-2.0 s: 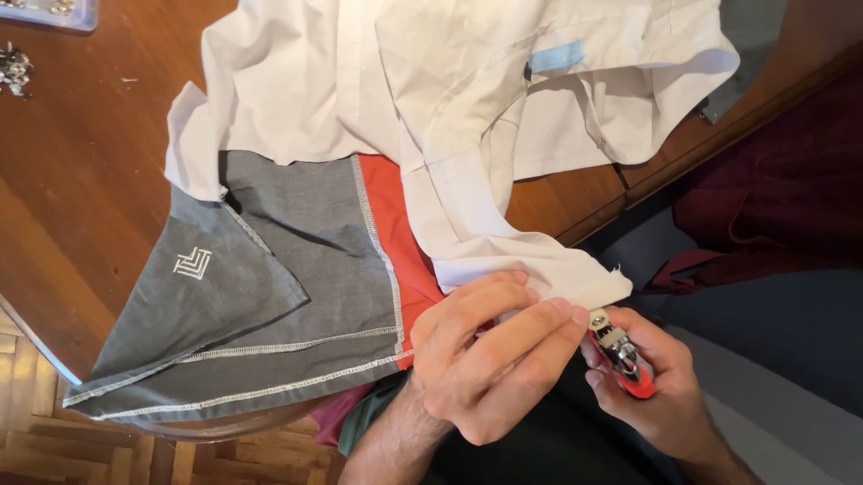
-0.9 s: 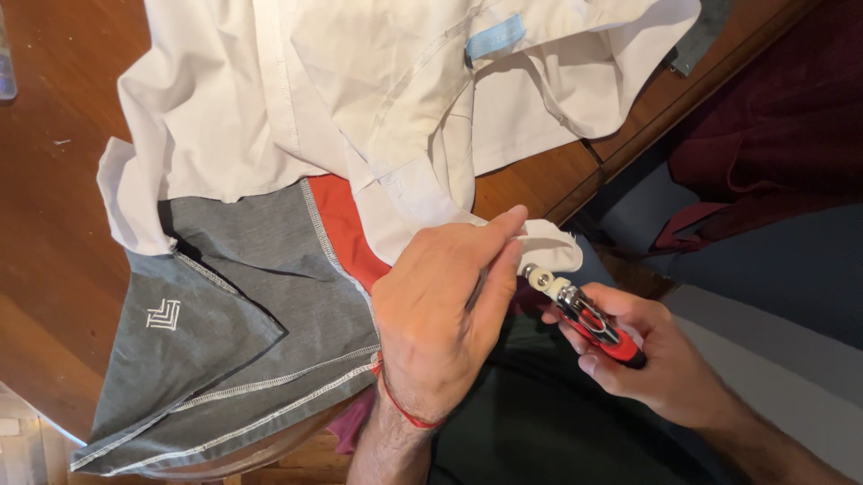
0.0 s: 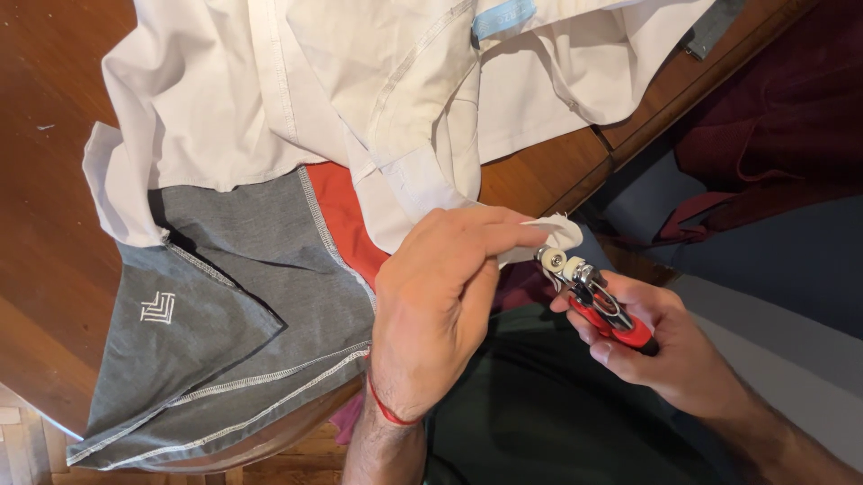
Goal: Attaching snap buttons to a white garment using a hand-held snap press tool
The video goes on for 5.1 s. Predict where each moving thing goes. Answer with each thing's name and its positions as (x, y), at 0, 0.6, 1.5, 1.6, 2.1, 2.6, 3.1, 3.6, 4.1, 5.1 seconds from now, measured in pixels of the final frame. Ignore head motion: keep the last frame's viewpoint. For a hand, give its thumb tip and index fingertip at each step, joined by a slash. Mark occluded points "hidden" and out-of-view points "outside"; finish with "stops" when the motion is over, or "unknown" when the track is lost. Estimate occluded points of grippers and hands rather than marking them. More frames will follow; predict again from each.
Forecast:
red-handled snap pliers: (599, 299) (596, 307) (624, 311) (613, 315) (551, 296) (552, 294) (545, 286) stops
cream plastic ring die: (573, 268) (571, 275) (608, 280) (593, 280) (520, 270) (517, 266) (510, 255) stops
cream plastic ring die: (554, 260) (553, 267) (585, 272) (572, 273) (504, 264) (500, 261) (494, 252) (495, 254) hidden hidden
left hand: (487, 244)/(540, 237) (491, 251)/(510, 216) (397, 189)/(423, 205) (447, 202)/(445, 170) (440, 227)/(462, 213) (468, 253)/(463, 233) (455, 247)/(472, 237) (447, 250)/(472, 247) (476, 259)/(479, 264) (461, 274)/(485, 272)
right hand: (589, 342)/(562, 305) (588, 347)/(557, 314) (610, 359)/(574, 328) (603, 361)/(568, 332) (556, 346)/(526, 321) (555, 341)/(520, 319) (561, 337)/(517, 317) (564, 329)/(518, 300) (576, 329)/(517, 306) (569, 332)/(519, 301)

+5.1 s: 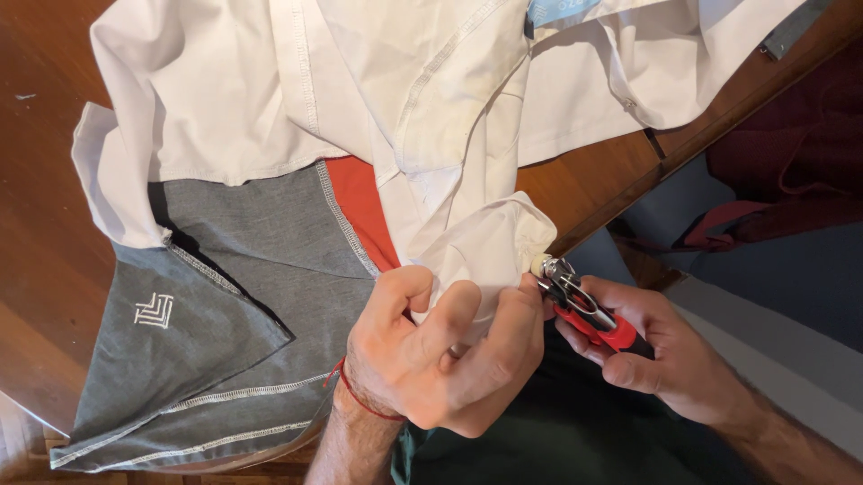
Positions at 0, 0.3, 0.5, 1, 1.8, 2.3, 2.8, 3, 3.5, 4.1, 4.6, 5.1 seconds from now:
red-handled snap pliers: (578, 303) (579, 301) (578, 301) (578, 300) (582, 300) (577, 299) (577, 318) (568, 313) (564, 300) (557, 297) (553, 296) (558, 306)
cream plastic ring die: (541, 264) (540, 263) (539, 265) (540, 266) (546, 266) (546, 267) (562, 272) (552, 267) (546, 266) (534, 265) (529, 260) (538, 268)
left hand: (502, 300)/(526, 296) (510, 296)/(529, 293) (509, 304)/(534, 296) (521, 308)/(537, 301) (526, 323)/(536, 312) (577, 467)/(556, 423) (622, 420)/(625, 358) (650, 394)/(612, 344) (620, 327)/(628, 318) (616, 314)/(611, 323) (609, 309)/(606, 309) (602, 321)/(616, 346)
right hand: (613, 365)/(546, 316) (601, 363)/(546, 318) (595, 360)/(549, 322) (575, 347)/(577, 340) (555, 348)/(572, 336) (560, 330)/(560, 333) (587, 349)/(570, 323) (537, 302)/(548, 276) (587, 319)/(568, 300) (555, 322)/(548, 328) (552, 320)/(540, 300) (569, 344)/(550, 281)

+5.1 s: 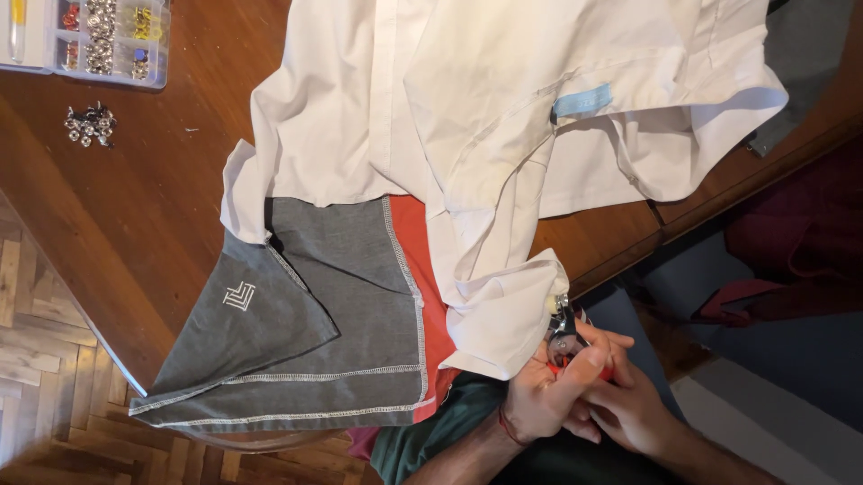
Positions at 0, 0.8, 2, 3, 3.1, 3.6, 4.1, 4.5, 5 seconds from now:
red-handled snap pliers: (566, 337) (570, 388) (564, 397) (491, 104) stops
white garment with gray and red panels: (433, 189) (433, 190) (435, 187) (416, 186) (418, 183) (425, 179) (424, 183) (431, 180) (418, 182)
cream plastic ring die: (552, 303) (553, 342) (528, 347) (505, 353) (511, 347) (508, 340) (525, 342) hidden hidden
cream plastic ring die: hidden hidden (520, 363) (442, 78) stops
left hand: (601, 347)/(614, 373) (540, 373)/(557, 326) (482, 330)/(497, 305) (485, 349)/(468, 321) (491, 344)/(462, 324) (503, 349)/(449, 416) (473, 346)/(464, 331) (479, 365)/(466, 324) (537, 426)/(467, 443)
right hand: (576, 380)/(564, 323) (594, 444)/(524, 369) (615, 464)/(551, 398) (487, 167)/(489, 62) (553, 297)/(550, 226) (506, 355)/(509, 331) (537, 348)/(526, 332) (530, 350)/(546, 370) (540, 353)/(516, 341)

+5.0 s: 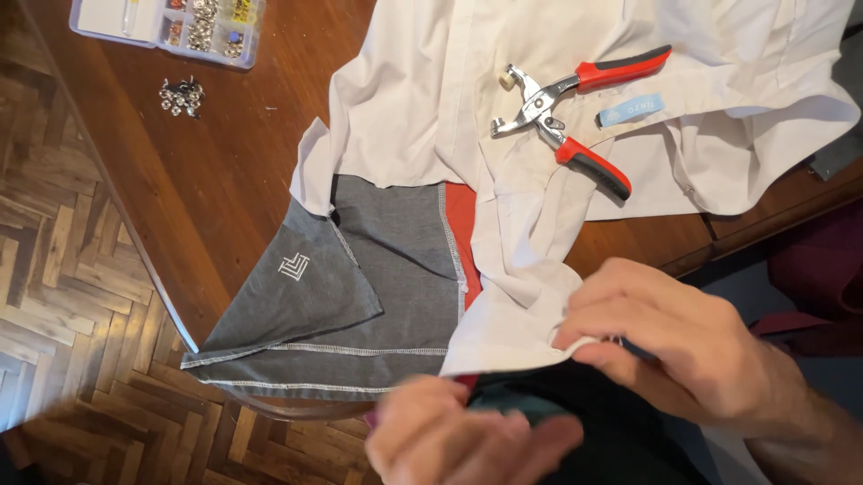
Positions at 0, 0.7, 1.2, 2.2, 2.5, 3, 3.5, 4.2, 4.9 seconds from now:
white garment with gray and red panels: (483, 179) (481, 179) (485, 180) (481, 179) (481, 179) (483, 176) (483, 174) (465, 164) (475, 164)
left hand: (581, 421)/(515, 426) (494, 334)/(511, 351) (512, 333)/(511, 337) (512, 339)/(512, 356) (514, 346)/(519, 353) (532, 365)/(528, 356) (503, 374)/(496, 347) (323, 240)/(316, 242) (432, 278)/(419, 265)
right hand: (589, 351)/(563, 339) (560, 315)/(553, 336) (563, 340)/(564, 307) (548, 353)/(558, 350) (551, 360)/(562, 358) (554, 356)/(557, 347) (578, 348)/(536, 276) (537, 214)/(522, 143) (453, 256)/(446, 251)

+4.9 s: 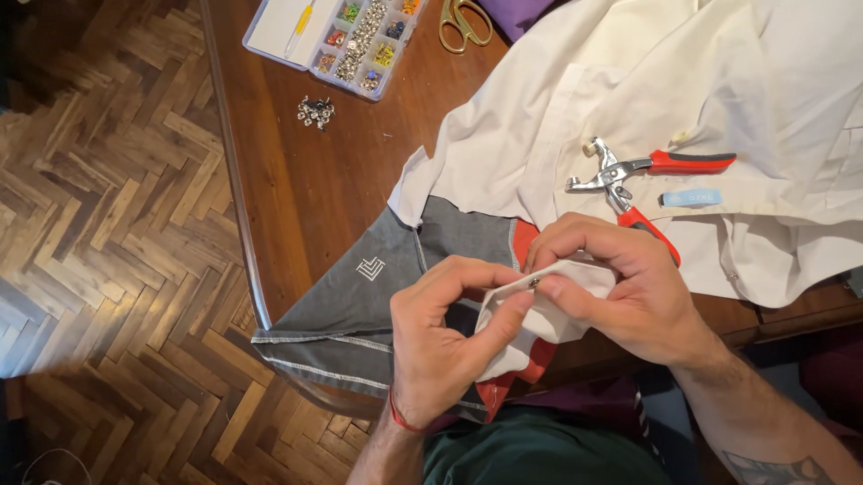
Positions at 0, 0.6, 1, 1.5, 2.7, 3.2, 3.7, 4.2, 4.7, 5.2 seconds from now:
red-handled snap pliers: (622, 179) (622, 179) (620, 190) (648, 212) (650, 453) (653, 428) (729, 424) (761, 432) (758, 439) (729, 464)
cream plastic ring die: (589, 148) (590, 146) (578, 164) (605, 177) (613, 405) (629, 306) (646, 202) (641, 193) (637, 184) (637, 184)
left hand: (526, 295)/(517, 282) (542, 359)/(547, 370) (544, 385)/(562, 386) (540, 387)/(554, 378) (644, 420)/(625, 389) (682, 395)/(661, 398) (656, 207)/(640, 196) (658, 181)/(650, 162) (786, 402)/(810, 364) outside/(818, 433)
right hand: (546, 280)/(538, 276) (612, 238)/(647, 149) (629, 241)/(645, 146) (617, 254)/(672, 162) outside/(592, 427) (633, 437)/(646, 379) (701, 428)/(671, 420) (741, 437)/(708, 458) (737, 452)/(706, 473) outside/(643, 465)

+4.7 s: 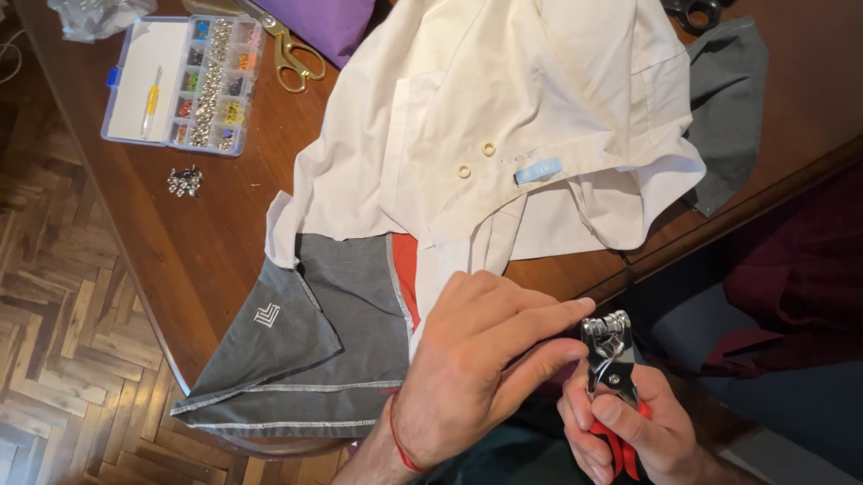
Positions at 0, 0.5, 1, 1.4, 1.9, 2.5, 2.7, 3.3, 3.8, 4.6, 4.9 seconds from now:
red-handled snap pliers: (614, 380) (584, 411) (589, 453) (565, 427) (558, 415) (551, 397) (537, 391) (540, 395) (590, 475) outside outside
left hand: (576, 347)/(589, 306) (598, 455)/(633, 364) (581, 483)/(604, 428) (569, 440)/(604, 405) (571, 414)/(587, 462) (560, 391)/(571, 419) (550, 383)/(560, 437) (558, 395)/(570, 455) outside/(635, 476) outside outside
right hand: (595, 398)/(584, 424) (584, 442)/(550, 430) outside/(524, 445) outside (554, 481)/outside (576, 453)/(547, 457) (549, 439)/(537, 460) (551, 443)/(529, 425) outside/(567, 469) (630, 459)/(606, 454) outside

